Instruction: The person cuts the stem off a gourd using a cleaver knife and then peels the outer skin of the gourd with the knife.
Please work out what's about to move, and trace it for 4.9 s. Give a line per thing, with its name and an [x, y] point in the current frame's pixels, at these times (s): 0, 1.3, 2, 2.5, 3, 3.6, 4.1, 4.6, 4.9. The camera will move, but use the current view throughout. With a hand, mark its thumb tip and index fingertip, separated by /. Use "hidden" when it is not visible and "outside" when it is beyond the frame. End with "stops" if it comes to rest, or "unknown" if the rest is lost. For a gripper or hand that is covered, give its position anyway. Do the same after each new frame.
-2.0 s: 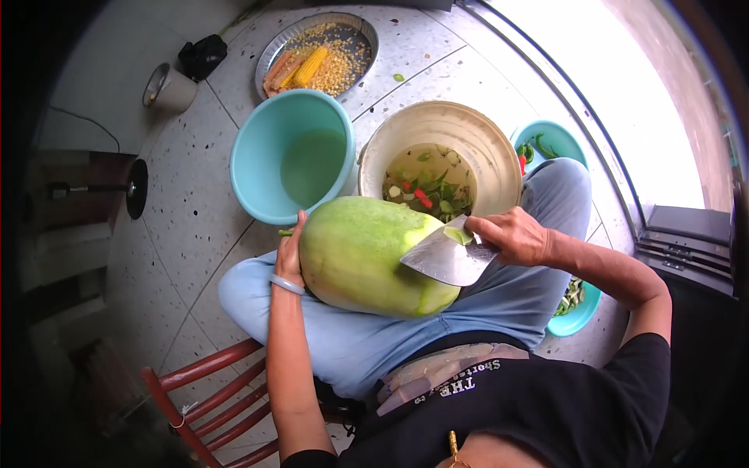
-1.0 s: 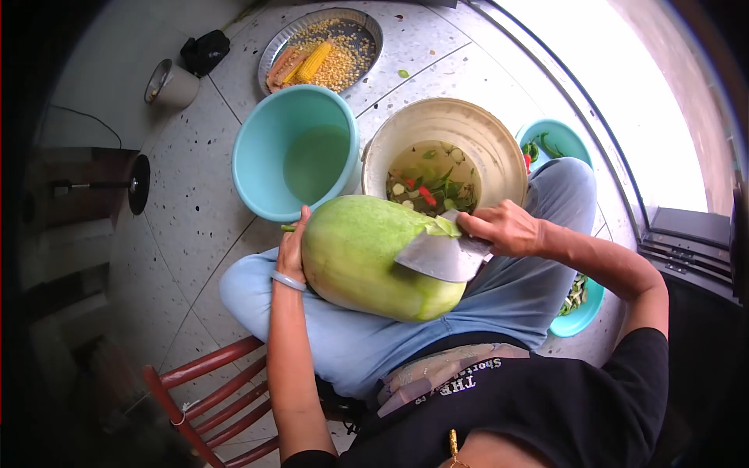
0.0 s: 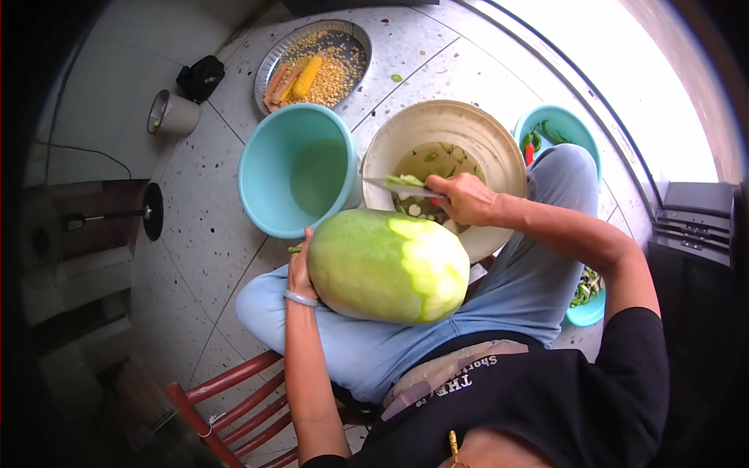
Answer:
cleaver with dark wooden handle: [410, 188] [459, 254] [431, 238] [418, 208] [410, 202] [439, 274] [436, 233] [438, 261] [418, 207]
right hand: [440, 200]/[434, 190] [487, 251]/[480, 238] [458, 244]/[455, 232] [447, 220]/[444, 209] [442, 211]/[442, 200] [476, 250]/[449, 238] [468, 214]/[442, 197] [471, 241]/[440, 228] [457, 209]/[433, 192]

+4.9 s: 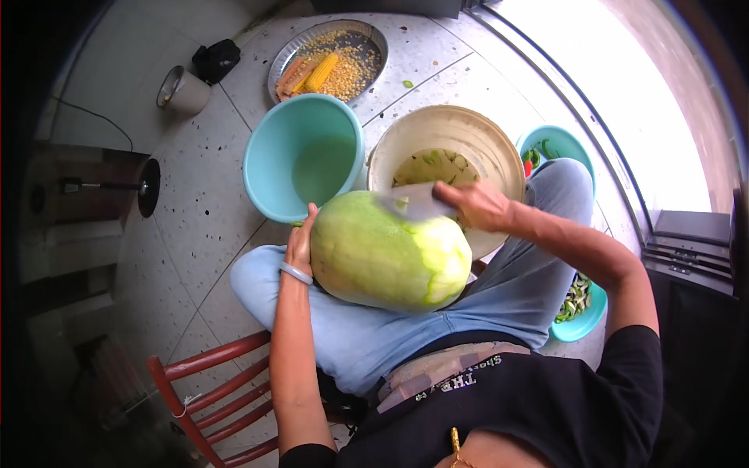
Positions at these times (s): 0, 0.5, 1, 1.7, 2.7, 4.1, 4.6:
cleaver with dark wooden handle: [421, 201] [460, 234] [471, 212] [436, 277] [466, 174] [455, 233] [471, 234]
left hand: [311, 202]/[334, 217] [309, 204]/[332, 219] [309, 202]/[347, 205] [296, 242]/[334, 236] [296, 235]/[336, 232] [304, 230]/[342, 224] [302, 229]/[344, 224]
right hand: [457, 207]/[437, 189] [494, 241]/[474, 214] [493, 241]/[481, 215] [472, 268]/[462, 243] [487, 211]/[486, 200] [455, 257]/[463, 263] [475, 254]/[486, 265]

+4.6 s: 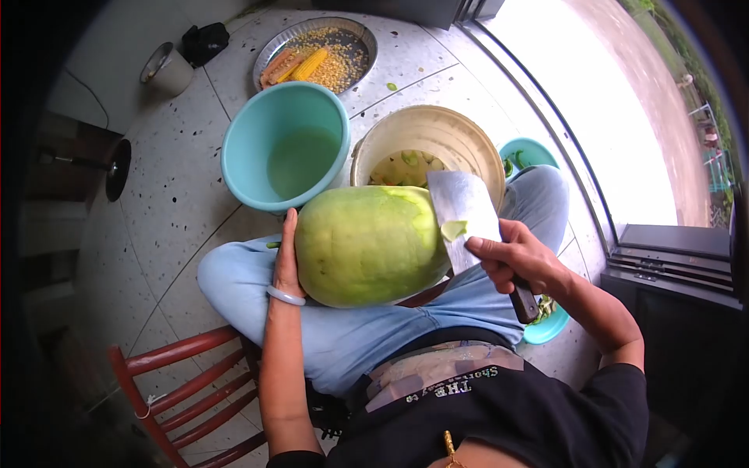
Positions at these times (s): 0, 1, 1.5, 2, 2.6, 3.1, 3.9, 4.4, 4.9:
cleaver with dark wooden handle: [467, 221] [447, 225] [428, 205] [407, 186] [450, 200] [422, 195] [422, 187] [407, 114] [470, 228]
right hand: [472, 239]/[480, 252] [456, 240]/[474, 264] [423, 213]/[444, 244] [408, 181]/[428, 215] [462, 204]/[473, 227] [427, 200]/[444, 224] [411, 189]/[445, 226] [409, 143]/[436, 151] [471, 264]/[479, 248]

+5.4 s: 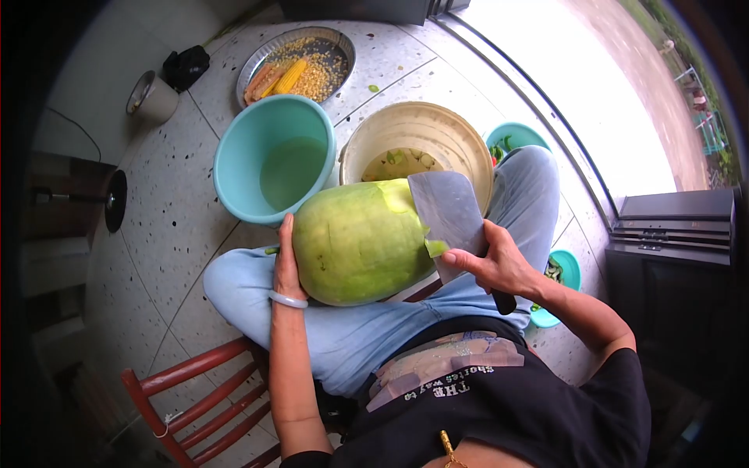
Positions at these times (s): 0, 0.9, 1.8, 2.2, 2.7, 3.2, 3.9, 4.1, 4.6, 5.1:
cleaver with dark wooden handle: [451, 222] [414, 197] [471, 116] [467, 103] [420, 229] [412, 230] [397, 214] [414, 216] [425, 225] [417, 222]
left hand: [283, 218]/[315, 213] [282, 221]/[317, 214] [281, 237]/[315, 227] [279, 243]/[316, 232] [280, 250]/[318, 236] [286, 248]/[314, 235] [286, 248]/[310, 231] [287, 246]/[313, 228] [286, 248]/[311, 230] [288, 252]/[311, 239]
right hand: [447, 258]/[462, 244] [417, 236]/[449, 219] [485, 154]/[487, 150] [473, 134]/[477, 132] [448, 279]/[448, 262] [438, 277]/[434, 265] [426, 248]/[427, 249] [438, 260]/[443, 258] [435, 274]/[430, 257] [435, 268]/[437, 254]

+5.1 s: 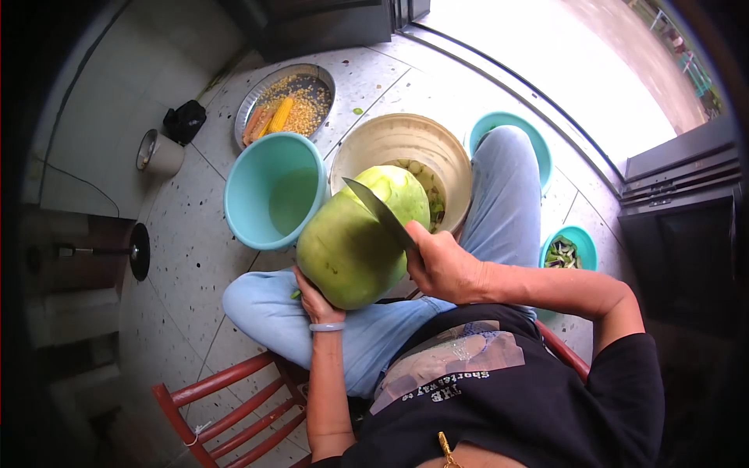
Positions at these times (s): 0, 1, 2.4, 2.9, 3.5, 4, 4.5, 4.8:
large green gourd: [362, 238] [361, 251] [340, 229] [362, 249] [362, 248] [344, 239] [338, 231] [349, 242]
cleaver with dark wooden handle: [386, 218] [359, 214] [336, 182] [333, 193] [343, 210] [313, 187] [297, 175] [300, 182]
left hand: [292, 267]/[313, 254] [305, 283]/[329, 266] [277, 260]/[293, 242] [312, 275]/[326, 256] [315, 277]/[331, 259] [300, 266]/[327, 248] [289, 267]/[304, 248] [296, 276]/[314, 260]
right hand: [412, 257]/[410, 243] [406, 242]/[416, 254] [377, 215]/[383, 224] [363, 221]/[369, 228] [377, 240]/[388, 244] [346, 219]/[351, 223] [329, 207]/[333, 213] [326, 217]/[333, 221]

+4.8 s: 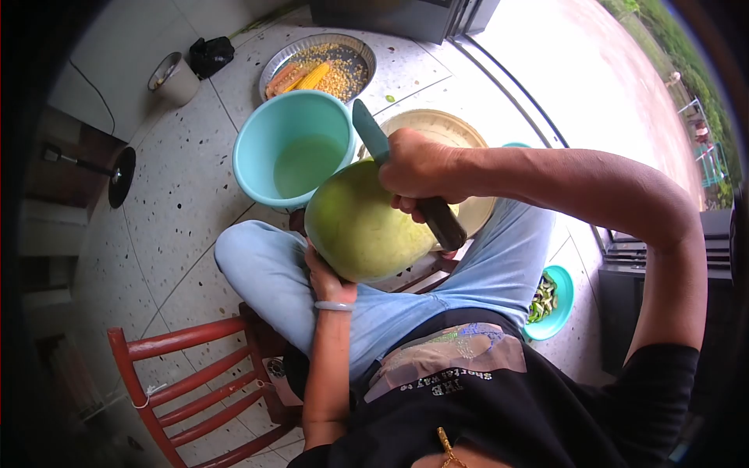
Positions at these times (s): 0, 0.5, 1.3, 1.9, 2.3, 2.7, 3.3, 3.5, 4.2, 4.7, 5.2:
large green gourd: [372, 219] [368, 218] [365, 208] [357, 201] [356, 200] [362, 200] [364, 210] [366, 209] [365, 204] [355, 196] [354, 200]
cleaver with dark wooden handle: [373, 137] [380, 152] [376, 181] [362, 147] [358, 146] [382, 155] [372, 157] [368, 156] [389, 188] [359, 167] [384, 167]
left hand: [307, 239]/[328, 228] [310, 244]/[330, 233] [309, 240]/[333, 223] [303, 230]/[317, 218] [300, 227]/[313, 215] [298, 225]/[315, 209] [304, 235]/[318, 224] [305, 234]/[318, 224] [308, 229]/[322, 213] [306, 225]/[327, 205] [300, 219]/[307, 201]
right hand: [390, 182]/[392, 189] [401, 197]/[397, 199] [404, 221]/[407, 225] [385, 187]/[388, 193] [380, 189]/[383, 195] [405, 196]/[401, 201] [395, 191]/[394, 200] [383, 177]/[388, 185] [428, 229]/[428, 231] [393, 209]/[394, 206] [416, 197]/[418, 197]

